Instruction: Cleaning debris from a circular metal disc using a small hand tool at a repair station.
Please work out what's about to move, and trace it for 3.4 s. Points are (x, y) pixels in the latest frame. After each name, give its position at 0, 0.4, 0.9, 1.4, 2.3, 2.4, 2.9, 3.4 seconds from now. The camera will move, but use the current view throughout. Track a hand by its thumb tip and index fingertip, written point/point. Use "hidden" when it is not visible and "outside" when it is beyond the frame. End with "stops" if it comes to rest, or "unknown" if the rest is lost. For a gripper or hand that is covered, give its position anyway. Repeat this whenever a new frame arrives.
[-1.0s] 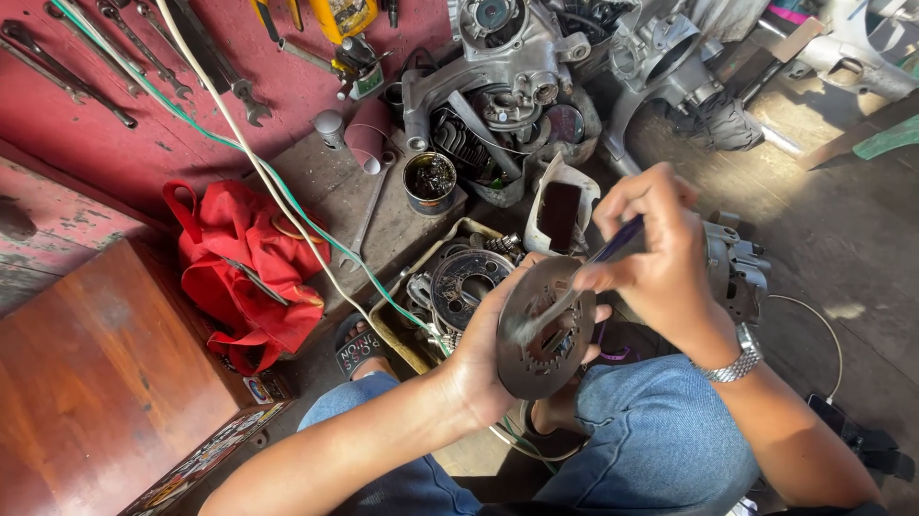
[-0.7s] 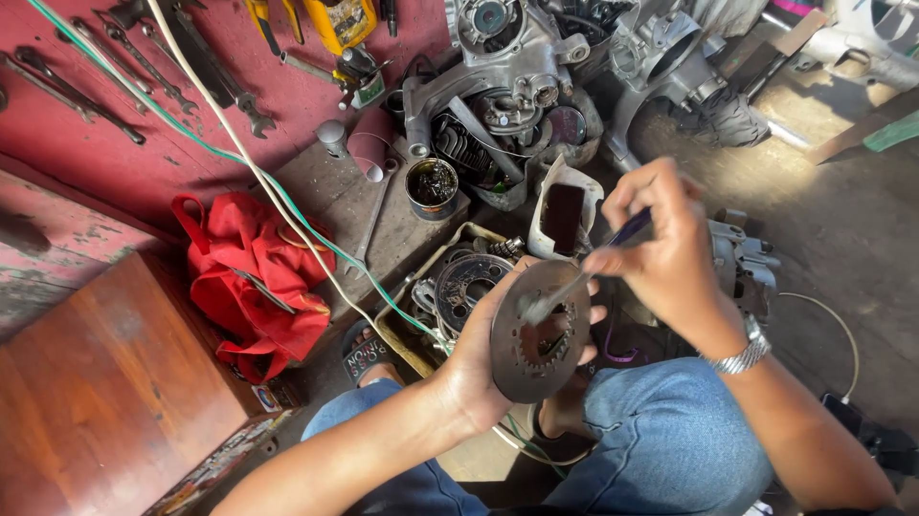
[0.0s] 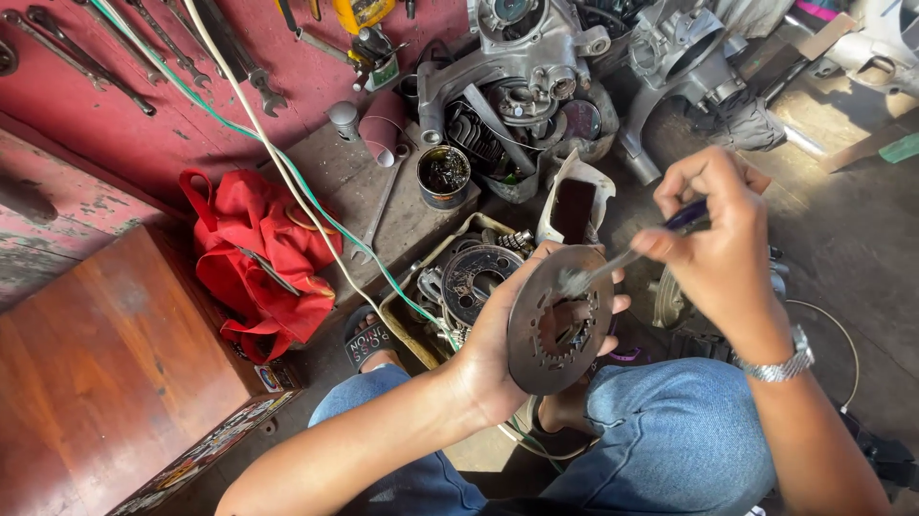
toothed metal disc: (560, 320) (565, 324) (566, 327) (568, 330) (572, 328) (573, 328) (584, 336) (534, 314)
toothbrush with dark blue handle: (639, 249) (614, 284) (619, 279) (651, 241) (614, 296) (610, 301) (626, 276) (579, 233)
left hand: (556, 250)/(597, 259) (566, 254)/(594, 265) (564, 257)/(602, 263) (562, 262)/(599, 268) (570, 279)/(602, 284) (575, 280)/(605, 289) (569, 273)/(612, 288) (459, 249)/(532, 212)
right hand: (641, 243)/(668, 205) (616, 280)/(640, 228) (621, 291)/(646, 232) (645, 260)/(672, 210) unknown

